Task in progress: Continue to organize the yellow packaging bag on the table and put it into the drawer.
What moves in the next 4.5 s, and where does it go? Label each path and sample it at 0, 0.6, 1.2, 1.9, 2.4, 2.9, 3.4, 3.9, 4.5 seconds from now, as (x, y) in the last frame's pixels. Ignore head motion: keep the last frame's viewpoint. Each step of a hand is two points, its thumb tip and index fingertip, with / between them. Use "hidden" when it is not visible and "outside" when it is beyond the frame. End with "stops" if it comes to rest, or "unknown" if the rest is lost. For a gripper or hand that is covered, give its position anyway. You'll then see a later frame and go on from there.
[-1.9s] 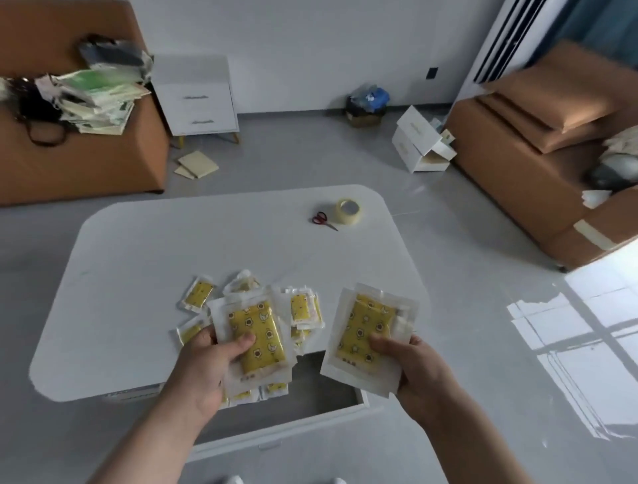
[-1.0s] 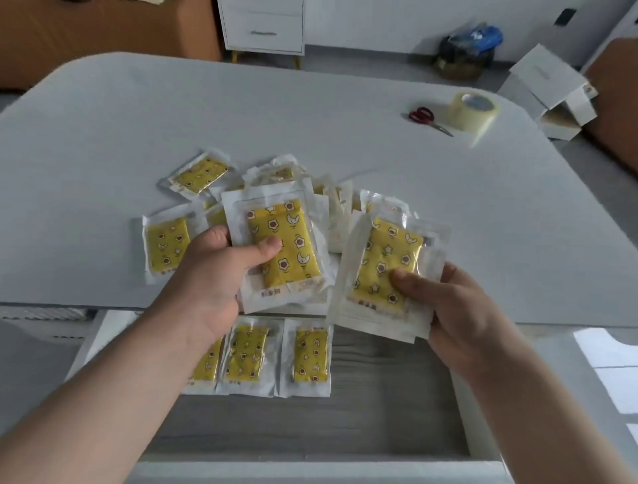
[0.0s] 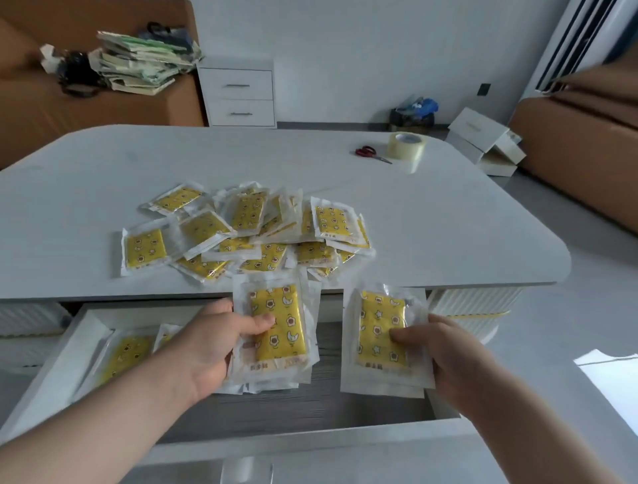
bunch of yellow packets: (277, 325) (313, 351) (315, 350) (313, 355) (315, 353) (313, 352) (318, 354) stops
bunch of yellow packets: (384, 334) (378, 348) (367, 352) (361, 356) stops
left hand: (278, 327)/(272, 308) (313, 347)/(294, 334) (315, 344)/(294, 324) (312, 386)/(324, 322) (324, 387)/(319, 324) (286, 364)/(298, 318) (313, 374)/(313, 331) (289, 378)/(287, 341) (318, 376)/(321, 325)
right hand: (390, 340)/(382, 322) (376, 353)/(380, 346) (366, 358)/(368, 353) (362, 394)/(346, 332) (360, 383)/(356, 327) (357, 372)/(358, 326) stops

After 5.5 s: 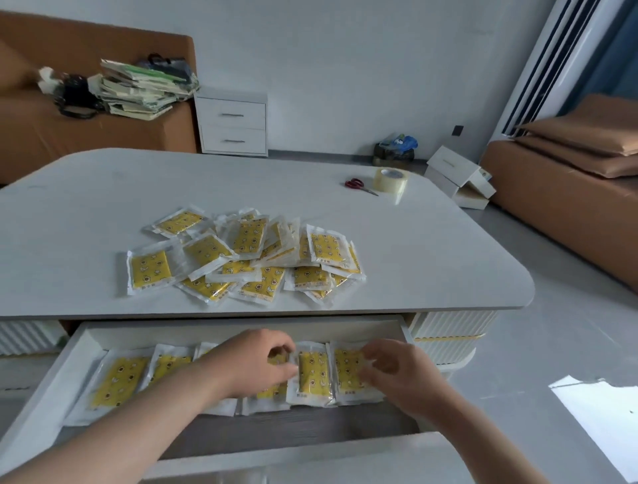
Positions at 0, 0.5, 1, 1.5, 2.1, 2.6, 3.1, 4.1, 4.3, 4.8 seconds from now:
bunch of yellow packets: (151, 268) (151, 268) (151, 268) (151, 262) (132, 262) (112, 253) (155, 238) (241, 249) (242, 248) (233, 236)
bunch of yellow packets: (206, 251) (206, 251) (206, 251) (206, 251) (206, 251) (209, 249) (268, 230) (345, 221) (357, 224) (337, 244)
left hand: (300, 364)/(300, 347) (206, 336)/(213, 336) (125, 299)/(118, 322) (166, 262)/(134, 267) (131, 271)/(121, 265) (119, 256)/(102, 253) (158, 236)/(151, 235) (237, 248)/(218, 239) (242, 249)/(226, 245) (237, 240)/(229, 232)
right hand: (359, 370)/(359, 356) (343, 366)/(336, 355) (261, 306)/(253, 300) (232, 260)/(224, 256) (206, 243)/(217, 230) (203, 257)/(216, 252) (258, 229)/(264, 223) (339, 222)/(345, 220) (350, 224)/(355, 223) (336, 243)/(339, 243)

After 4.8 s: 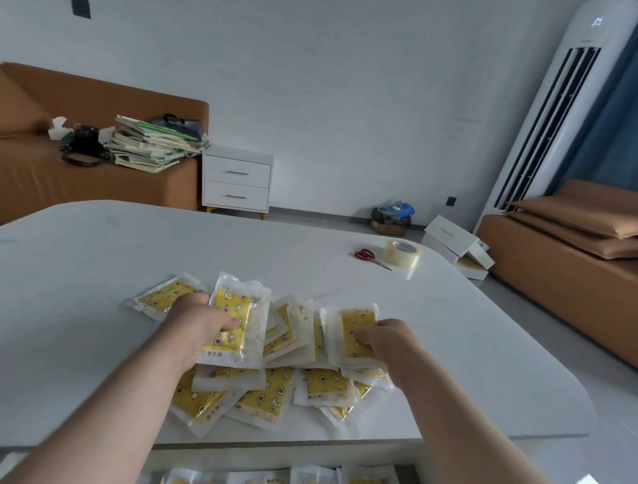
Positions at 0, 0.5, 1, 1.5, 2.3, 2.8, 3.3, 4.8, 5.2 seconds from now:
bunch of yellow packets: (232, 320) (220, 316) (220, 315) (193, 322) (43, 464) (44, 453) outside outside outside
bunch of yellow packets: (356, 334) (346, 338) (364, 324) (353, 343) (285, 421) (264, 428) outside outside outside
left hand: (237, 328)/(228, 316) (226, 317)/(217, 306) (229, 314)/(216, 300) (198, 318)/(207, 308) (49, 432)/(93, 407) (57, 405)/(94, 406) outside outside outside
right hand: (356, 335)/(360, 336) (333, 342)/(359, 340) (347, 323)/(367, 322) (349, 353)/(339, 332) (288, 431)/(284, 401) (265, 441)/(255, 403) outside outside outside

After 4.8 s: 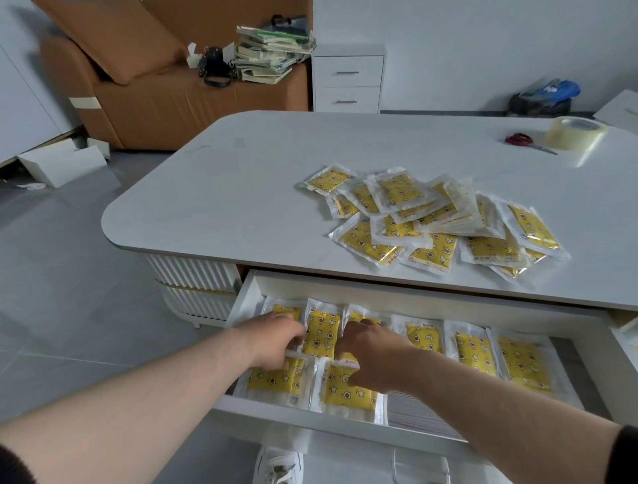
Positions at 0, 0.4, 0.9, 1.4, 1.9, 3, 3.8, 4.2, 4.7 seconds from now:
bunch of yellow packets: (399, 190) (399, 190) (399, 190) (399, 190) (399, 190) (384, 190) (340, 165) (353, 172) (383, 201)
bunch of yellow packets: hidden hidden hidden hidden hidden (445, 198) (421, 210) (435, 195) (488, 202)
left hand: (288, 363)/(302, 345) (283, 392)/(308, 355) (286, 381)/(303, 349) (274, 395)/(306, 339) (380, 265)/(368, 277) (394, 197)/(361, 184) (351, 167)/(338, 163) (356, 168)/(343, 170) (381, 198)/(357, 195)
right hand: (345, 377)/(332, 347) (351, 398)/(341, 364) (376, 379)/(377, 362) (370, 397)/(339, 346) (461, 283)/(442, 281) (457, 178)/(452, 174) (413, 196)/(428, 194) (466, 191)/(459, 188) (505, 209)/(492, 207)

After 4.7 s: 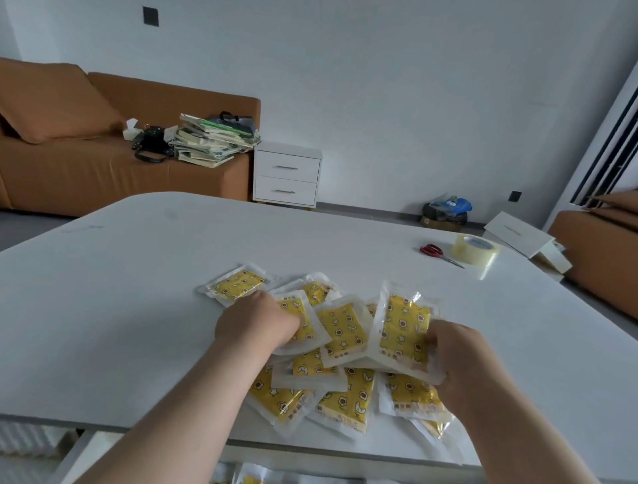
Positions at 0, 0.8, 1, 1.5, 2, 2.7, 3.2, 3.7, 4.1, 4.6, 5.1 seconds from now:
bunch of yellow packets: (294, 319) (285, 291) (276, 282) (269, 278) (267, 274) (306, 314) outside outside outside outside outside
bunch of yellow packets: (406, 330) (369, 321) (358, 320) (340, 333) (353, 313) (500, 409) outside outside outside outside outside
left hand: (291, 316)/(265, 308) (291, 296)/(260, 276) (277, 289)/(265, 286) (271, 284)/(261, 282) (269, 282)/(263, 276) (303, 321)/(311, 306) outside/(304, 454) outside outside outside outside
right hand: (423, 341)/(410, 336) (373, 313)/(377, 318) (370, 311)/(371, 313) (359, 323)/(360, 315) (358, 305)/(360, 296) (510, 415)/(497, 384) outside outside outside outside outside

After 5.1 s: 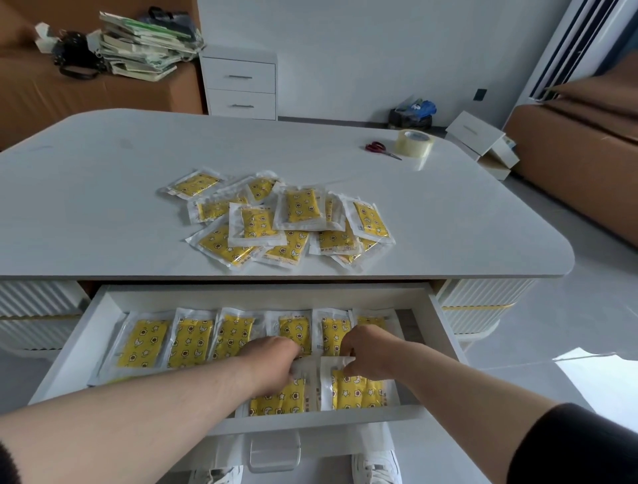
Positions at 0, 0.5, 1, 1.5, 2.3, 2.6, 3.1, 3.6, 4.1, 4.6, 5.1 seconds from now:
left hand: (289, 370)/(293, 371) (296, 382)/(303, 366) (295, 374)/(298, 350) (287, 383)/(304, 352) (266, 368)/(284, 362) (287, 367)/(291, 360) (263, 337)/(259, 329) (279, 370)/(310, 371) (311, 347)/(314, 349) (231, 225)/(238, 235) (269, 222)/(238, 215)
right hand: (342, 370)/(341, 352) (348, 367)/(336, 345) (349, 364)/(337, 343) (352, 368)/(342, 344) (358, 371)/(345, 346) (356, 383)/(324, 349) (384, 371)/(381, 371) (378, 374)/(335, 391) (340, 333)/(331, 339) (341, 279)/(332, 282) (324, 231)/(315, 217)

